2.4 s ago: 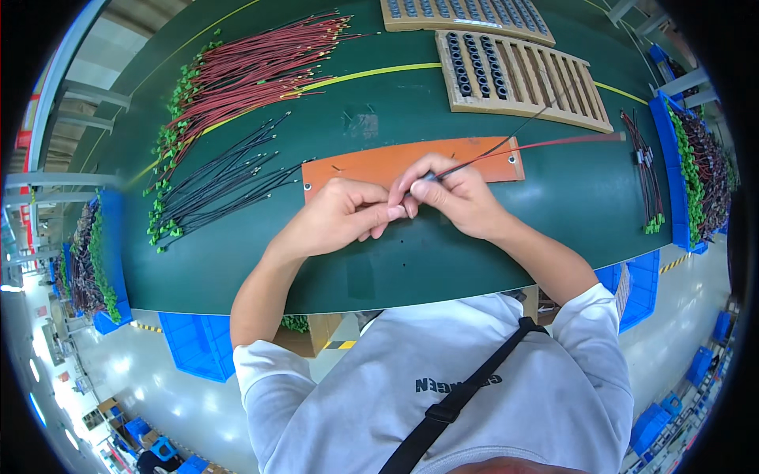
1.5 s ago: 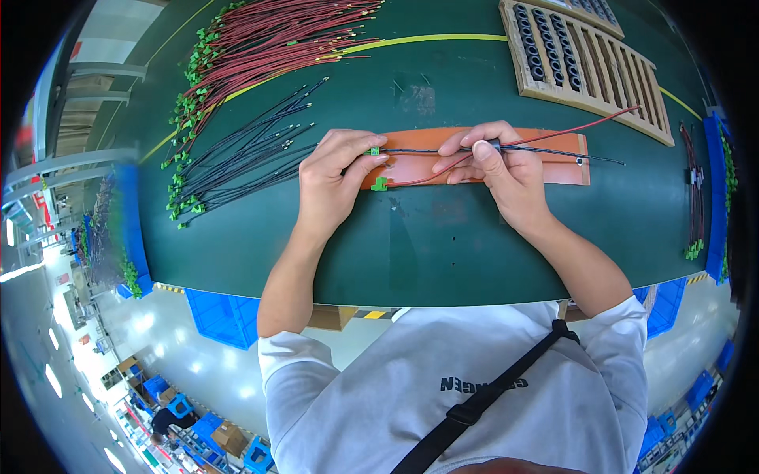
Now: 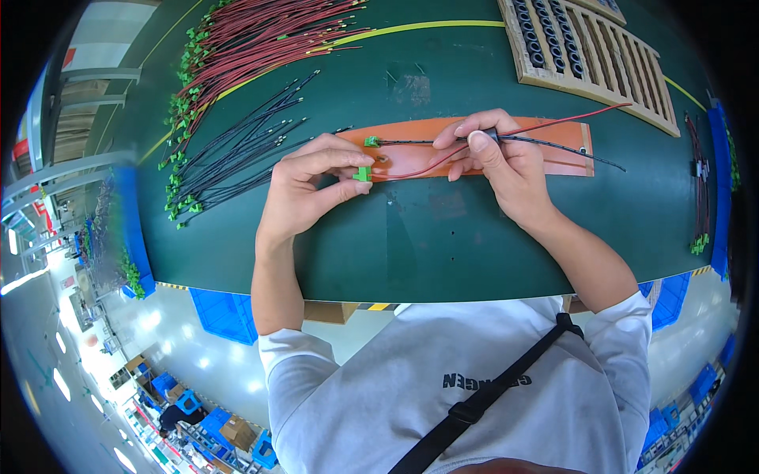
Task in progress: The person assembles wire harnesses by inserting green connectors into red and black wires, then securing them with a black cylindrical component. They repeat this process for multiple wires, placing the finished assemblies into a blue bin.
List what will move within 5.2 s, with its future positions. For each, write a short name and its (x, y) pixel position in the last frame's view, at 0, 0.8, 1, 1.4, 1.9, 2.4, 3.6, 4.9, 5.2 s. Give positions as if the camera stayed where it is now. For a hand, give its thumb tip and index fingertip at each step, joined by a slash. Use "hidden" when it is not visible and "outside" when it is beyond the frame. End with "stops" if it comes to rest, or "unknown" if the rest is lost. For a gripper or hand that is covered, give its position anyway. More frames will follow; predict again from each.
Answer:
red and black wire harness with black cylinder: (489, 137) (486, 139) (486, 140) (486, 136) (467, 133) (439, 153) stops
left hand: (362, 186)/(370, 159) (367, 164)/(355, 121) (367, 164)/(352, 119) (370, 164)/(355, 120) (382, 164)/(381, 131) (411, 187)/(447, 173) (404, 159)/(392, 153) (402, 166)/(396, 174) (422, 175)/(420, 175)
right hand: (475, 133)/(458, 132) (471, 140)/(462, 134) (472, 140)/(461, 135) (475, 136)/(460, 131) (462, 136)/(443, 122) (425, 162)/(420, 147) (438, 122)/(437, 140) (440, 118)/(440, 136) (436, 125)/(437, 130)

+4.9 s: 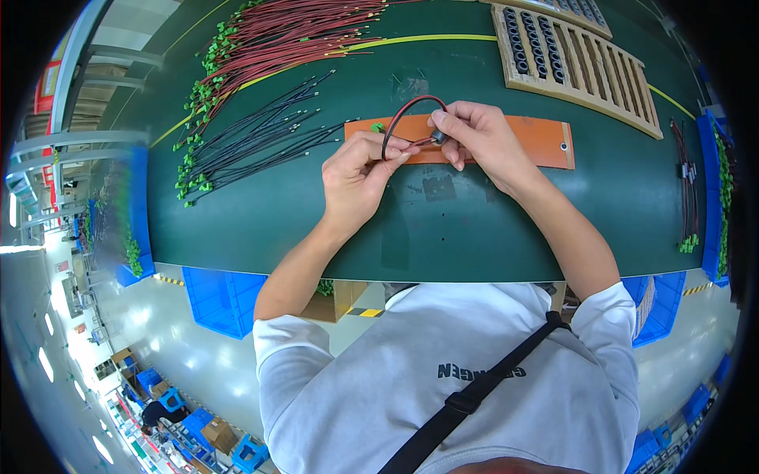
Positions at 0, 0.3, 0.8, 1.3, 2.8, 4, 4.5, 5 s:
red and black wire harness with black cylinder: (434, 137) (434, 137) (431, 132) (452, 145) (461, 145) (458, 142) (467, 143) (488, 140)
left hand: (400, 153)/(395, 158) (418, 162)/(416, 160) (436, 149)/(427, 130) (454, 129)/(463, 129) (482, 146)/(484, 146) (450, 152)/(447, 143) (458, 150)/(453, 138) (486, 147)/(485, 119)
right hand: (435, 113)/(435, 130) (431, 117)/(432, 125) (444, 127)/(437, 126) (526, 128)/(514, 130) (506, 134)/(497, 139) (520, 138)/(531, 144) (512, 142)/(522, 146) (530, 140)/(541, 147)

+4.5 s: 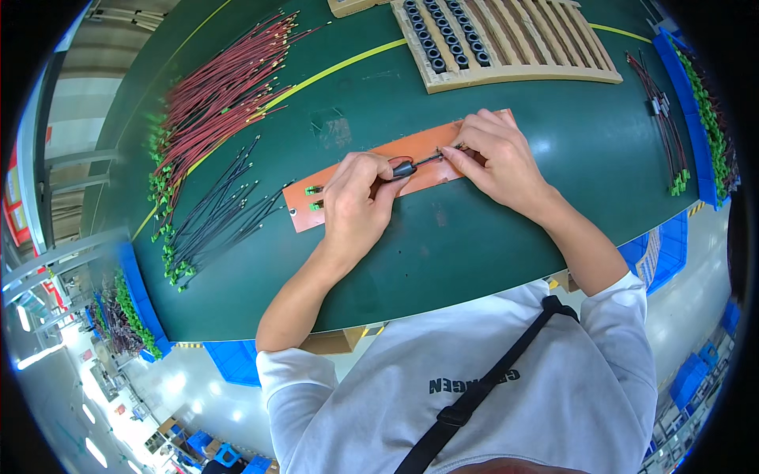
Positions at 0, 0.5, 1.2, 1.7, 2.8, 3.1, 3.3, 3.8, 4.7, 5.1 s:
red and black wire harness with black cylinder: (403, 169) (425, 159) (476, 140) (478, 132) (483, 127) (479, 127) (476, 133) (421, 156) (410, 156) (413, 160)
left hand: (398, 178)/(387, 171) (425, 166)/(414, 140) (472, 147)/(465, 155) (478, 133)/(474, 150) (483, 129)/(481, 144) (481, 131)/(480, 145) (471, 122)/(472, 131) (423, 168)/(425, 155) (415, 164)/(417, 150) (418, 172)/(423, 154)
right hand: (451, 151)/(464, 151) (470, 142)/(485, 145) (488, 136)/(499, 144) (483, 130)/(496, 134) (486, 129)/(498, 135) (482, 127)/(497, 138) (479, 122)/(492, 132) (489, 131)/(497, 128) (470, 109)/(463, 108) (471, 102)/(449, 112)

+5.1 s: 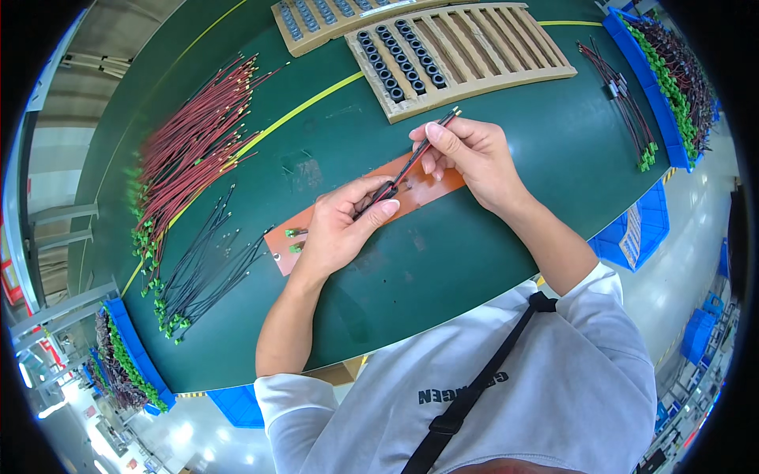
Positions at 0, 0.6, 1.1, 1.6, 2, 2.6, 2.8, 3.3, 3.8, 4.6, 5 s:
red and black wire harness with black cylinder: (384, 192) (383, 193) (388, 196) (385, 195) (387, 197) (383, 197) (378, 196) (386, 196) (385, 202) (618, 93) (608, 98)
left hand: (390, 202)/(393, 183) (392, 208)/(393, 171) (393, 204)/(396, 184) (392, 201)/(396, 186) (388, 203)/(398, 188) (395, 205)/(400, 186) (391, 205)/(396, 178) (395, 208)/(397, 176) (397, 209)/(396, 183) (423, 247)/(437, 235) (422, 240)/(431, 231)
right hand: (431, 128)/(411, 140) (437, 122)/(415, 141) (436, 124)/(415, 144) (438, 133)/(422, 148) (443, 141)/(426, 157) (440, 122)/(422, 136) (433, 130)/(414, 144) (436, 129)/(416, 156) (427, 136)/(408, 150) (599, 80)/(607, 81) (606, 109)/(613, 106)

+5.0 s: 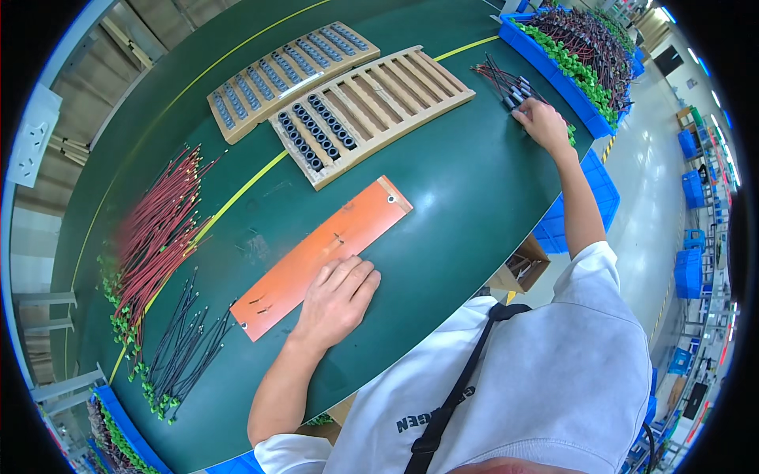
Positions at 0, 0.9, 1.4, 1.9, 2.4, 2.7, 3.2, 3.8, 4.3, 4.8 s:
red and black wire pair with green connectors: hidden hidden hidden hidden hidden (158, 288) (159, 326) (108, 359) (78, 366) (188, 294)
black cylindrical ferrite core: (351, 145) (351, 145) (351, 145) (352, 127) (354, 112) (367, 109) (362, 114) (362, 114) (362, 115) (357, 109)
left hand: (368, 286)/(373, 275) (371, 283)/(374, 274) (373, 283)/(375, 273) (376, 282)/(378, 271) (173, 283)/(172, 273) (164, 284)/(163, 273) (164, 328)/(161, 317) (113, 342)/(108, 334) (61, 371)/(58, 365) (188, 310)/(186, 305)
right hand: (518, 115)/(524, 109) (504, 96)/(519, 74) (395, 133)/(393, 115) (347, 138)/(357, 120) (363, 100)/(362, 99) (357, 107)/(359, 104) (354, 112)/(356, 109) (354, 114)/(356, 110) (354, 113)/(356, 109) (370, 97)/(359, 103)

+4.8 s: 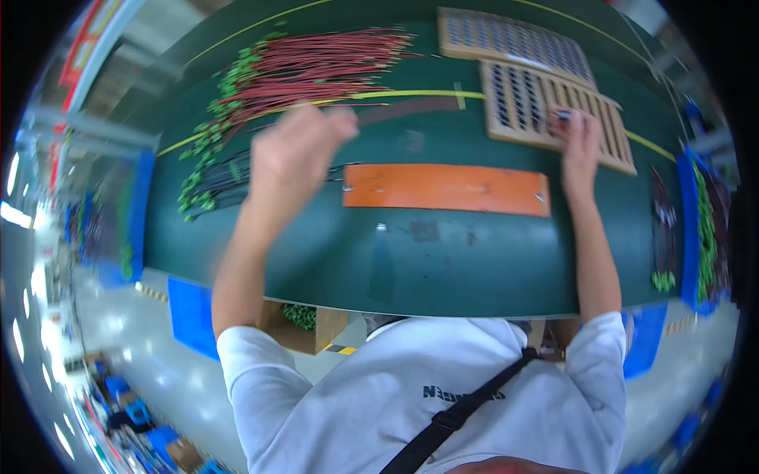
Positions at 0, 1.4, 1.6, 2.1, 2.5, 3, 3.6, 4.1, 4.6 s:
red and black wire pair with green connectors: (344, 120) hidden (429, 195) (435, 204) (449, 215) (449, 167) stops
black cylindrical ferrite core: (562, 115) (527, 155) (527, 155) (474, 193) (460, 211) (428, 171) stops
right hand: (573, 115)/(559, 112) (546, 147)/(528, 153) (546, 148)/(528, 153) (492, 185)/(471, 178) (485, 197)/(462, 194) (443, 161)/(421, 163) (444, 161)/(425, 162) (441, 164)/(422, 165) (438, 167)/(421, 165)

